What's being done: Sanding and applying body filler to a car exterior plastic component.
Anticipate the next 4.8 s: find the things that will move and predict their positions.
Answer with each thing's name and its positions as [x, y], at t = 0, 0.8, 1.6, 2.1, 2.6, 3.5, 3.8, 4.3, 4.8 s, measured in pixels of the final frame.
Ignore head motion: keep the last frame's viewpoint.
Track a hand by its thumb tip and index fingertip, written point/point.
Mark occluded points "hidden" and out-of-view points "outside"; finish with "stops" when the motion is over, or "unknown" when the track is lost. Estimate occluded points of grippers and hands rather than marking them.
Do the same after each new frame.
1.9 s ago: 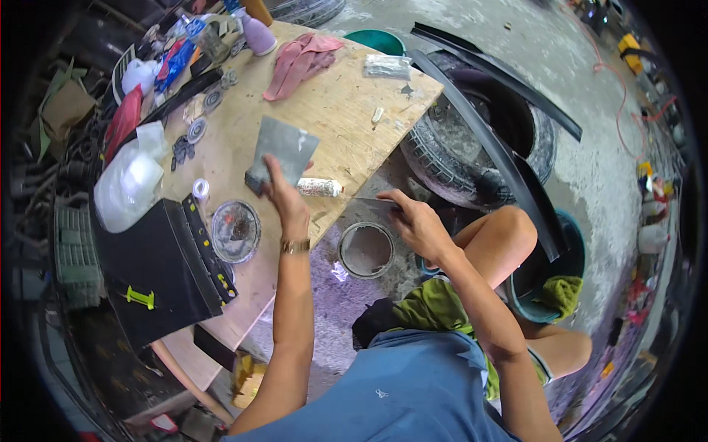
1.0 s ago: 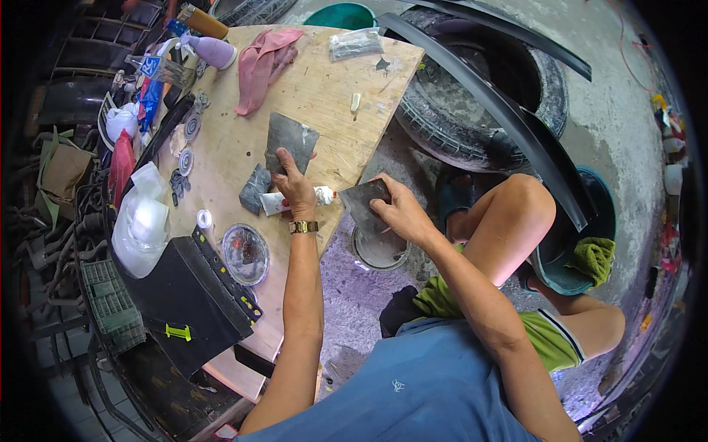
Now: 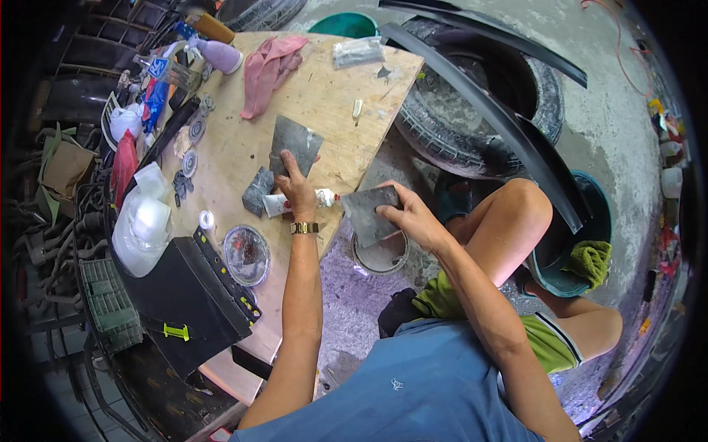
square metal putty scraper: [295, 147] [381, 185] [547, 290] [551, 287] [567, 292] [545, 279] [553, 278] [539, 262] [550, 278]
square metal putty scraper: [372, 214] [444, 201] [555, 334] [566, 326] [559, 321] [560, 311] [556, 311] [550, 321] [559, 300]
left hand: [284, 150]/[298, 150] [378, 189]/[372, 160] [549, 282]/[545, 281] [550, 291]/[547, 285] [570, 281]/[571, 283] [543, 276]/[542, 271] [550, 274]/[553, 266] [539, 254]/[539, 245] [550, 278]/[549, 273]
right hand: [380, 210]/[373, 196] [457, 240]/[435, 206] [542, 356]/[547, 334] [551, 350]/[565, 327] [543, 338]/[557, 324] [540, 337]/[554, 314] [535, 333]/[556, 316] [532, 342]/[545, 319] [541, 327]/[554, 300]

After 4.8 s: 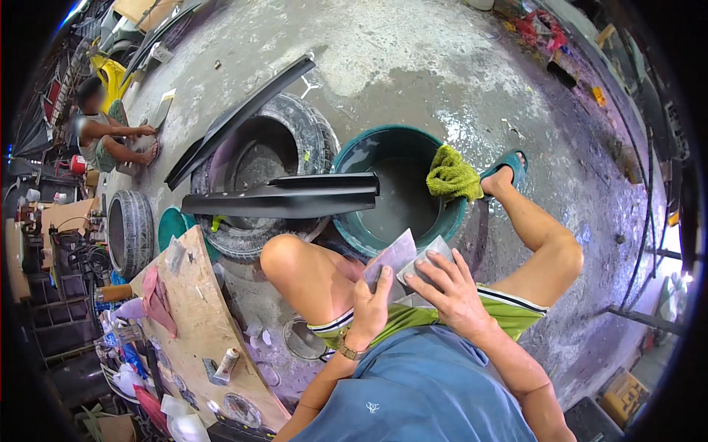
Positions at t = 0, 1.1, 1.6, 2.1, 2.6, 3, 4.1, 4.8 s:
square metal putty scraper: [391, 263] [368, 248] [346, 243] [365, 238] [333, 242] [230, 200] [225, 223] [322, 237]
square metal putty scraper: [427, 263] [407, 254] [427, 249] [411, 217] [405, 236] [302, 70] [340, 104] [379, 222]
left hand: [383, 268]/[389, 258] [360, 257]/[361, 245] [336, 246]/[336, 240] [360, 242]/[363, 235] [311, 248]/[312, 236] [215, 213]/[222, 195] [210, 232]/[212, 216] [304, 240]/[310, 228]
right hand: [438, 296]/[413, 274] [415, 287]/[397, 270] [437, 285]/[413, 266] [424, 258]/[399, 230] [419, 271]/[390, 260] [302, 71]/[318, 46] [337, 105]/[350, 92] [399, 257]/[380, 229]

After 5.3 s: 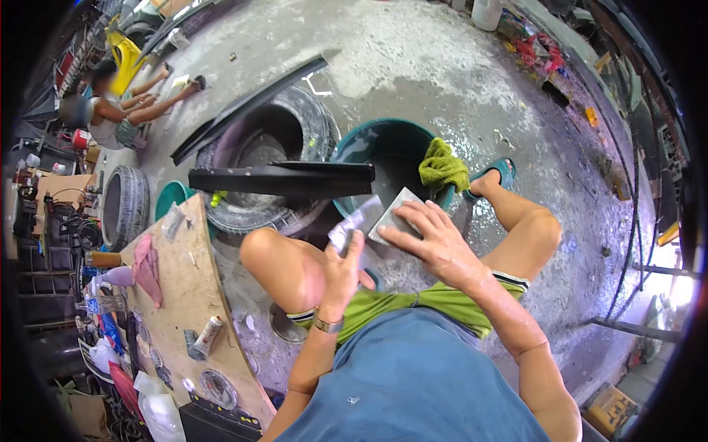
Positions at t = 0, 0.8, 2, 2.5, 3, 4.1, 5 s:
square metal putty scraper: [355, 224] [344, 217] [348, 213] [348, 212] [341, 211] [360, 199] [345, 198]
square metal putty scraper: [398, 218] [402, 205] [414, 209] [393, 215] [410, 223] [410, 192] [419, 218]
left hand: [356, 231]/[363, 229] [345, 216]/[354, 211] [339, 209]/[342, 204] [339, 209]/[341, 201] [337, 207]/[344, 202] [355, 200]/[362, 198] [332, 200]/[338, 197]
right hand: [422, 248]/[387, 229] [422, 237]/[396, 211] [426, 241]/[399, 224] [413, 245]/[389, 224] [430, 256]/[396, 237] [426, 228]/[400, 207] [431, 251]/[405, 236]

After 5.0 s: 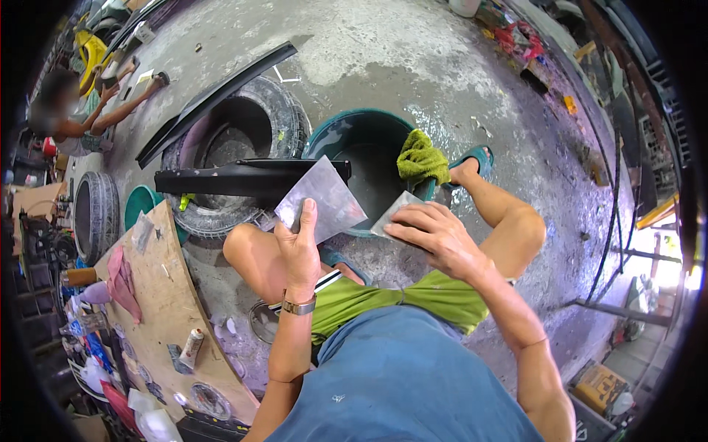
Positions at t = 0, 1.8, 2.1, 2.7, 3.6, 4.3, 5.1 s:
square metal putty scraper: [321, 201] [231, 394] [227, 378] stops
square metal putty scraper: [400, 217] [342, 255] [383, 256] [414, 238] [329, 177] [302, 157] [304, 167]
long black plastic car trim: [250, 180] [250, 180] [250, 180] [251, 187] [204, 183] stops
left hand: [307, 203]/[312, 199] [215, 391]/[199, 390] [300, 258]/[301, 241] [302, 188]/[308, 181] [222, 191]/[238, 179] [215, 196]/[225, 181] [217, 199]/[227, 185]
right hand: [415, 250]/[387, 236] [373, 221]/[345, 225] [412, 233]/[378, 232] [439, 228]/[405, 225] [329, 221]/[315, 188] [309, 209]/[283, 185] [315, 216]/[292, 193]

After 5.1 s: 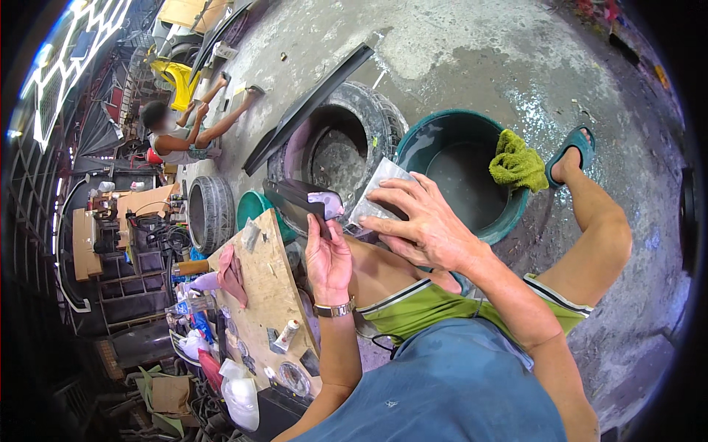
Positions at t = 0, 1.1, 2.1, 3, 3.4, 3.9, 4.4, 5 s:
square metal putty scraper: [379, 194] [383, 192] hidden [349, 185] [359, 182] [350, 178] [370, 181] [348, 181]

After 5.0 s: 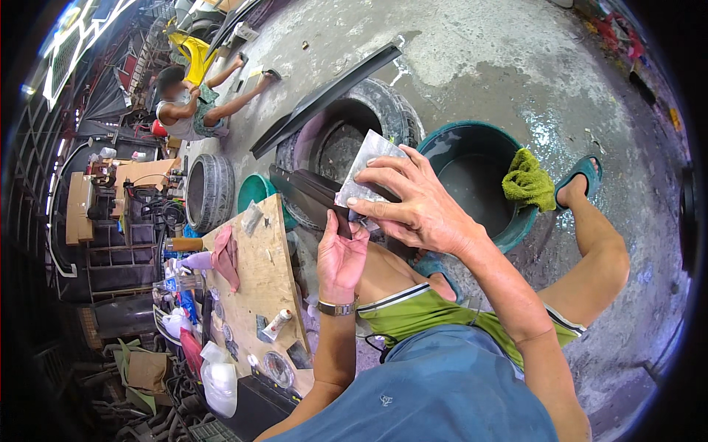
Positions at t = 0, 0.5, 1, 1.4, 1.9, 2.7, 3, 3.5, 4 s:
square metal putty scraper: [372, 173] [395, 180] [406, 190] [392, 182] [392, 197] [400, 202] [406, 212] [394, 212] [387, 208]
right hand: [386, 225]/[352, 205] [409, 228]/[381, 211] [408, 229]/[392, 208] [395, 222]/[378, 200] [397, 233]/[381, 209] [401, 239]/[389, 213] [406, 251]/[391, 227] [383, 257]/[370, 230] [380, 255]/[366, 229]

